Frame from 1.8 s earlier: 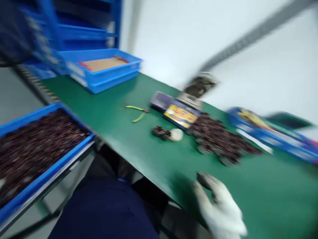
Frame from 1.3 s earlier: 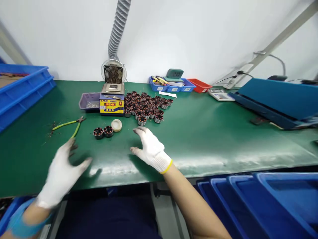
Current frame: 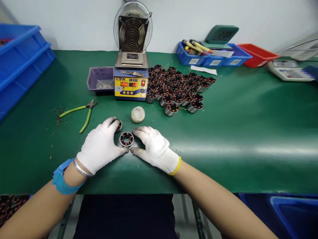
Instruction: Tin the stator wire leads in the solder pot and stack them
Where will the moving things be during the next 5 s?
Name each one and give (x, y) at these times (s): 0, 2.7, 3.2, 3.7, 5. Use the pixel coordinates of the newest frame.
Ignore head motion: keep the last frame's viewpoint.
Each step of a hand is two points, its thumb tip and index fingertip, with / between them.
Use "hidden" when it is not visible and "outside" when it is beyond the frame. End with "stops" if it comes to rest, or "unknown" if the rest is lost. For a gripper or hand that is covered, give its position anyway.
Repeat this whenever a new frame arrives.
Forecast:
copper-wound stator: (118, 125) outside hidden hidden hidden
copper-wound stator: (127, 140) outside hidden hidden hidden
copper-wound stator: (171, 109) hidden hidden (178, 113) (126, 152)
left hand: (127, 143)/(120, 124) outside unknown

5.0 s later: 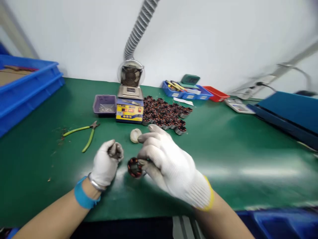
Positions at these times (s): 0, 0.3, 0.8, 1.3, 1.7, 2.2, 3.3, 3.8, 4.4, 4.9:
copper-wound stator: (135, 167) (136, 163) (130, 150) (140, 149) (142, 150) (139, 154) (148, 134) (150, 137) (138, 74) (135, 78)
right hand: (146, 159)/(140, 160) (143, 155)/(141, 153) (131, 157)/(132, 138) (140, 155)/(136, 139) (144, 153)/(138, 139) (142, 153)/(135, 142) (148, 140)/(147, 127) (152, 138)/(145, 130) (138, 86)/(136, 81) (132, 78)/(140, 82)

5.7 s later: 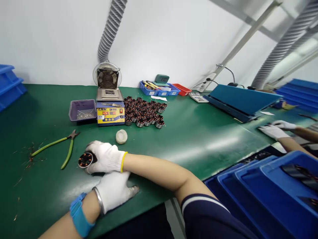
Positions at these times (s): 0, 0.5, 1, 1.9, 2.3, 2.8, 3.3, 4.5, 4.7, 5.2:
copper-wound stator: (140, 122) (140, 124) (135, 129) (112, 150) (110, 158) (115, 157) (129, 152) (130, 134) stops
left hand: (136, 186)/(135, 171) (134, 178)/(135, 164) unknown
right hand: (84, 175)/(84, 155) (139, 127)/(138, 116) (131, 163)/(127, 141) (128, 150)/(126, 153) (130, 153)/(130, 156) (118, 164)/(112, 148) (129, 160)/(124, 142) (131, 140)/(127, 128) stops

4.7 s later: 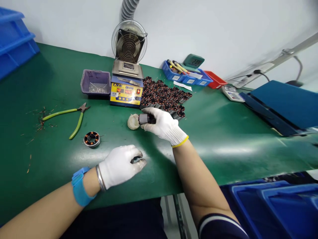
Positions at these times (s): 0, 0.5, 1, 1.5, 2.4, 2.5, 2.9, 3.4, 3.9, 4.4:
copper-wound stator: (146, 119) (145, 121) (155, 119) (152, 123) (138, 44) (135, 46) (140, 45) (106, 140) (100, 141) hidden
left hand: (143, 160)/(140, 162) (143, 160)/(140, 162) (143, 160)/(140, 162) (143, 159)/(141, 160) (136, 144)/(133, 137) (135, 144)/(133, 137) (131, 142)/(123, 136) (142, 173)/(143, 156) (137, 150)/(127, 144) (114, 143)/(116, 143)
right hand: (144, 126)/(142, 110) (143, 128)/(140, 112) (154, 126)/(148, 112) (154, 127)/(145, 119) (134, 49)/(140, 50) (131, 46)/(140, 50) (129, 46)/(135, 56) (106, 151)/(105, 128) (142, 105)/(144, 96) (145, 108)/(147, 102)

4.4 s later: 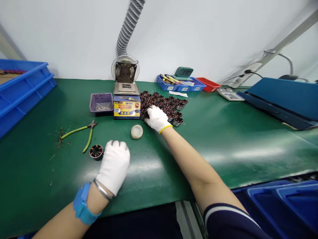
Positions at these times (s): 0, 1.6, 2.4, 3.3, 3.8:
copper-wound stator: (148, 116) (140, 155) (134, 148) (146, 144) (152, 134)
right hand: (145, 119)/(146, 114) (144, 146)/(144, 151) (135, 156)/(133, 136) (145, 148)/(144, 134) (151, 141)/(152, 127)

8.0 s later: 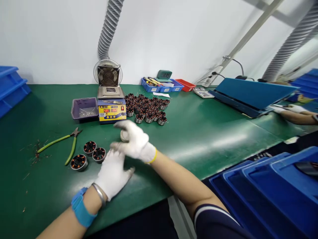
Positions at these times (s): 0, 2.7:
right hand: (114, 141)/(117, 124) (131, 151)/(133, 149)

